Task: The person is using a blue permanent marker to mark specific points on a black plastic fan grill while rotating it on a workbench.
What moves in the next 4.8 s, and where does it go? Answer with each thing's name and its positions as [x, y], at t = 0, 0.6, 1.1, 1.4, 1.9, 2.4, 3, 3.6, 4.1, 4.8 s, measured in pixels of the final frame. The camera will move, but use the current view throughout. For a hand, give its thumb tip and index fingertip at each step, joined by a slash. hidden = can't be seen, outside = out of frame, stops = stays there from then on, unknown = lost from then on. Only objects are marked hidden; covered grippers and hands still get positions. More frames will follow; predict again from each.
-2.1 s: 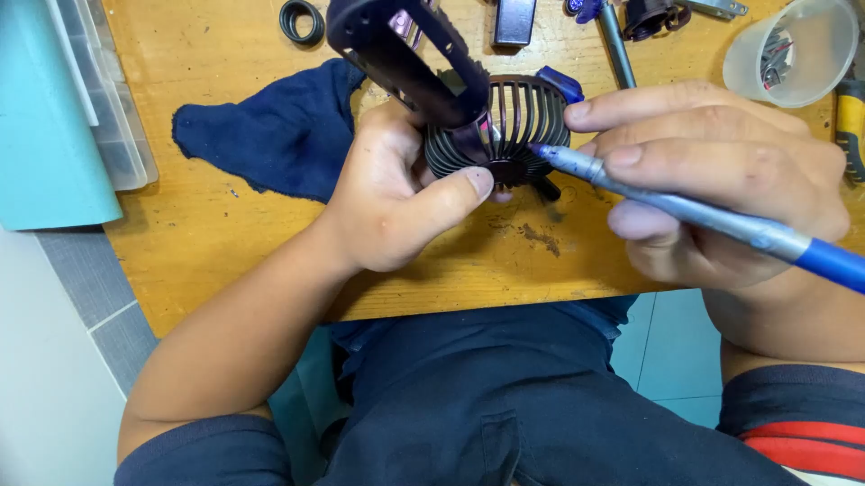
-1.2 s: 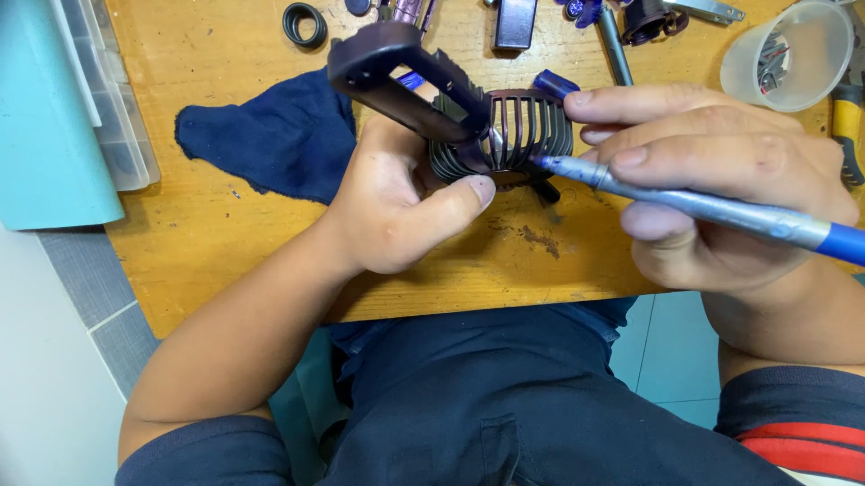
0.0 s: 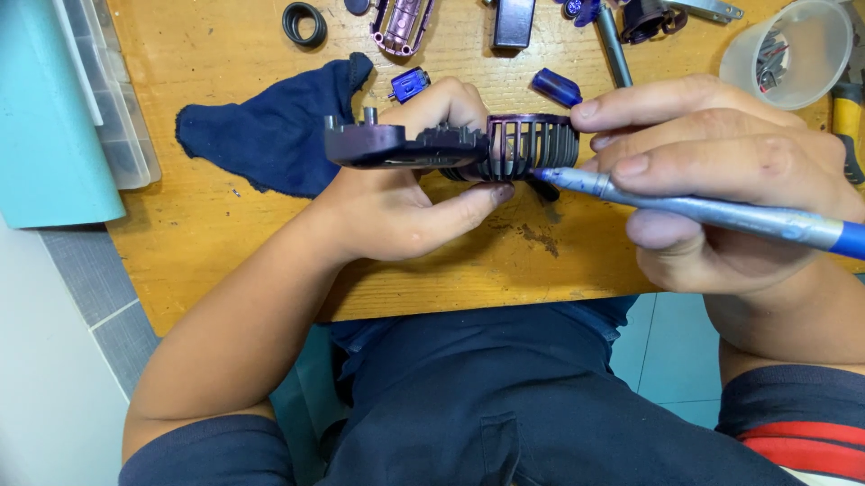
black plastic fan grill with handle: [470, 146] [471, 157] [474, 168] [473, 175] [472, 181] [475, 181] [471, 174] [464, 161] stops
blue and silver permanent marker: [716, 213] [726, 202] [727, 200] [724, 211] [724, 218] [716, 217] [743, 188] [718, 208] [725, 204] [731, 176]
left hand: [505, 185]/[475, 158] [504, 189]/[474, 159] [497, 193]/[470, 162] [491, 202]/[472, 168] [489, 202]/[474, 171] [493, 201]/[474, 171] [501, 197]/[470, 168] stops
right hand: [631, 220]/[623, 173] [649, 210]/[628, 161] [652, 213]/[630, 165] [654, 228]/[632, 181] [660, 224]/[639, 177] [642, 231]/[636, 178] [685, 199]/[682, 146] [643, 224]/[637, 167] [645, 214]/[626, 162] [662, 197]/[651, 135]

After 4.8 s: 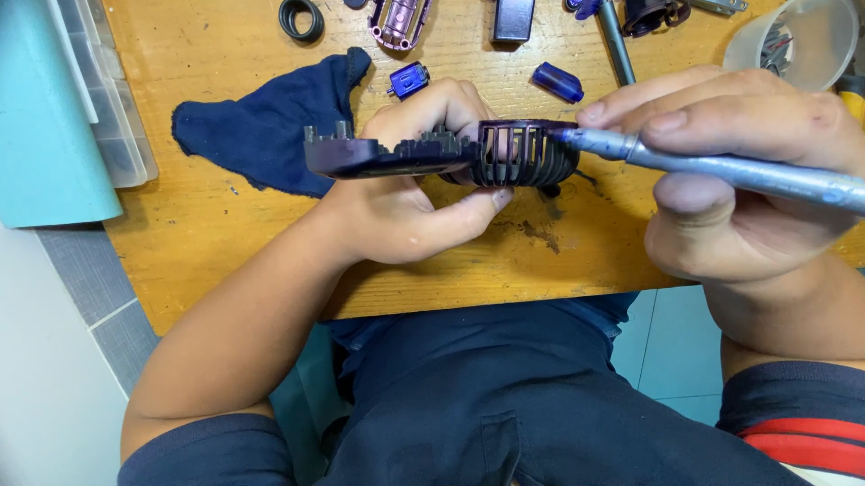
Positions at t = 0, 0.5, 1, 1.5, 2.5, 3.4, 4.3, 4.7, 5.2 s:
black plastic fan grill with handle: [464, 154] [460, 145] [459, 133] [457, 118] [458, 110] [453, 95] stops
blue and silver permanent marker: [737, 171] [744, 172] [734, 173] [736, 165] [722, 197] [698, 227] [709, 216] [694, 227] [708, 217]
left hand: [507, 189]/[480, 160] [508, 184]/[471, 155] [505, 177]/[463, 153] [508, 174]/[510, 134] [508, 175]/[516, 122] [511, 169]/[521, 115] [510, 167]/[517, 120] [508, 163]/[520, 105] [511, 166]/[516, 114]
right hand: [666, 193]/[654, 130] [692, 191]/[665, 136] [671, 190]/[657, 135] [673, 179]/[657, 121] [635, 197]/[640, 145] [596, 227]/[596, 168] [620, 213]/[627, 151] [599, 223]/[601, 171] [621, 212]/[621, 154]

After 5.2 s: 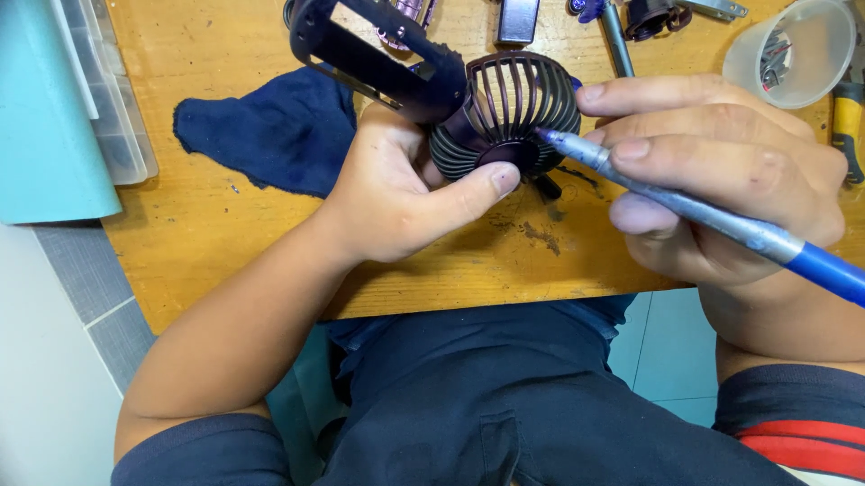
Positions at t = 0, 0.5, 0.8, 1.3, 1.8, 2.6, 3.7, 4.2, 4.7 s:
black plastic fan grill with handle: [456, 94] [458, 103] [455, 107] [455, 118] [455, 125] [456, 131] [452, 159] [451, 159] [443, 155]
blue and silver permanent marker: [711, 220] [718, 221] [733, 205] [724, 220] [742, 201] [728, 197] [732, 199] [732, 197] [753, 168]
left hand: [514, 167]/[521, 115] [511, 175]/[523, 113] [510, 177]/[524, 121] [508, 178]/[522, 126] [508, 183]/[493, 158] [509, 185]/[480, 163] [505, 199]/[480, 172] stops
right hand: [624, 214]/[625, 157] [626, 223]/[633, 168] [656, 212]/[649, 154] [639, 215]/[642, 168] [663, 211]/[658, 156] [657, 205]/[643, 149] [660, 218]/[632, 166] [656, 217]/[632, 162] [694, 189]/[668, 127]

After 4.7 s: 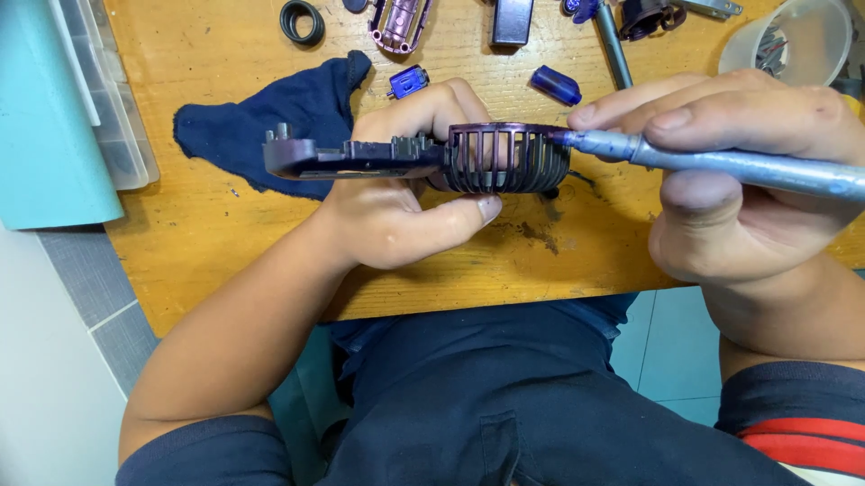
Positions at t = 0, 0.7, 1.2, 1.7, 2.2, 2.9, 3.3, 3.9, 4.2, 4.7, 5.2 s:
black plastic fan grill with handle: [438, 157] [439, 156] [436, 160] [437, 155] [435, 148] [432, 139] [429, 134] [443, 92] [439, 90] [438, 99] [439, 99]
blue and silver permanent marker: [743, 166] [747, 167] [737, 186] [734, 184] [739, 175] [738, 175] [731, 186] [750, 155] [726, 182] [705, 178] [695, 193]
left hand: [498, 197]/[471, 170] [499, 195]/[465, 170] [498, 199]/[471, 172] [500, 194]/[476, 168] [498, 192]/[463, 166] [496, 183]/[460, 155] [495, 182]/[467, 140] [503, 157]/[515, 102] [504, 155]/[519, 101] [501, 161]/[517, 112] [501, 163]/[517, 120]
right hand: [686, 188]/[660, 127] [698, 186]/[670, 125] [684, 207]/[655, 152] [680, 208]/[645, 148] [686, 197]/[657, 137] [678, 190]/[659, 133] [671, 204]/[642, 149] [666, 151]/[640, 99] [633, 182]/[622, 125] [618, 179]/[608, 126] [610, 188]/[608, 135]

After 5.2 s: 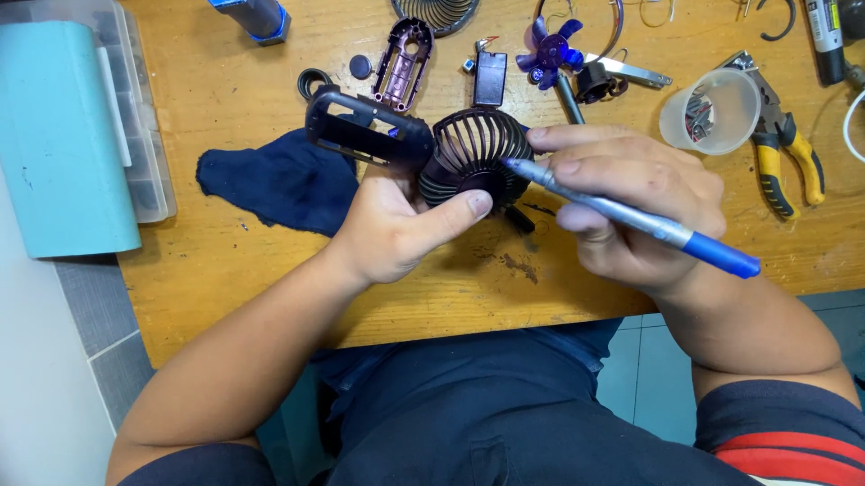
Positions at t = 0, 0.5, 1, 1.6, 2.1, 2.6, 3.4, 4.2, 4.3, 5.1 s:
black plastic fan grill with handle: [430, 147] [430, 145] [430, 147] [433, 152] [425, 150] [423, 149] [425, 152] [425, 154] [424, 152] [420, 162]
blue and silver permanent marker: [631, 217] [622, 225] [618, 232] [632, 234] [640, 236] [620, 241] [655, 224] [641, 235] [643, 227] [656, 230]
right hand: [567, 215]/[563, 174] [561, 223]/[555, 182] [555, 233]/[551, 189] [568, 230]/[567, 190] [577, 235]/[572, 193] [554, 239]/[550, 199] [588, 214]/[587, 176] [575, 233]/[570, 191] [578, 218]/[575, 181] [587, 228]/[584, 186]

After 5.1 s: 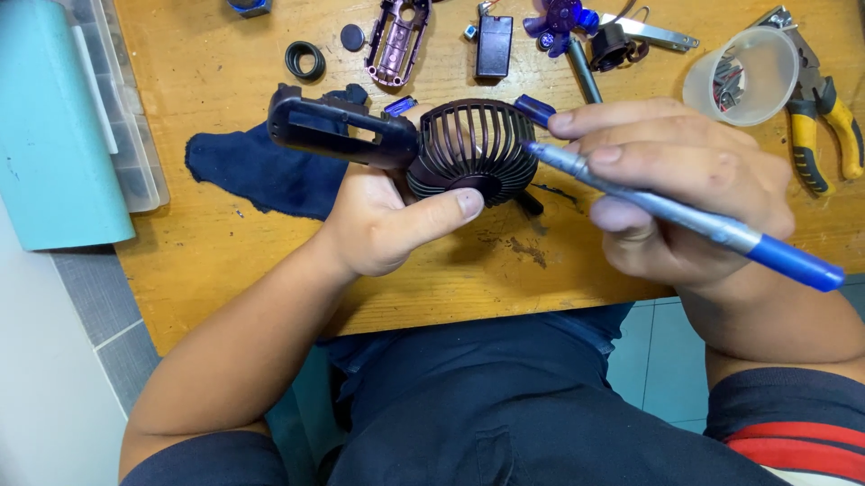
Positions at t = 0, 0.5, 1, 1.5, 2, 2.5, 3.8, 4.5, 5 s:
black plastic fan grill with handle: [416, 140] [415, 148] [414, 159] [414, 162] [412, 164] [414, 167] [427, 135] [427, 142] [433, 146]
blue and silver permanent marker: [679, 213] [671, 220] [680, 220] [681, 222] [677, 228] [680, 221] [701, 167] [688, 218] [696, 214]
left hand: [480, 195]/[492, 146] [474, 199]/[485, 153] [471, 212]/[477, 157] [473, 212]/[471, 177] [471, 215]/[470, 180] [472, 215]/[473, 182] [489, 178]/[455, 108] [487, 178]/[451, 129] [493, 186]/[457, 133]
right hand: [600, 211]/[597, 163] [592, 220]/[584, 176] [600, 224]/[590, 183] [601, 228]/[590, 179] [601, 237]/[590, 191] [601, 225]/[594, 180] [660, 181]/[627, 140] [618, 226]/[603, 175] [628, 227]/[620, 172]

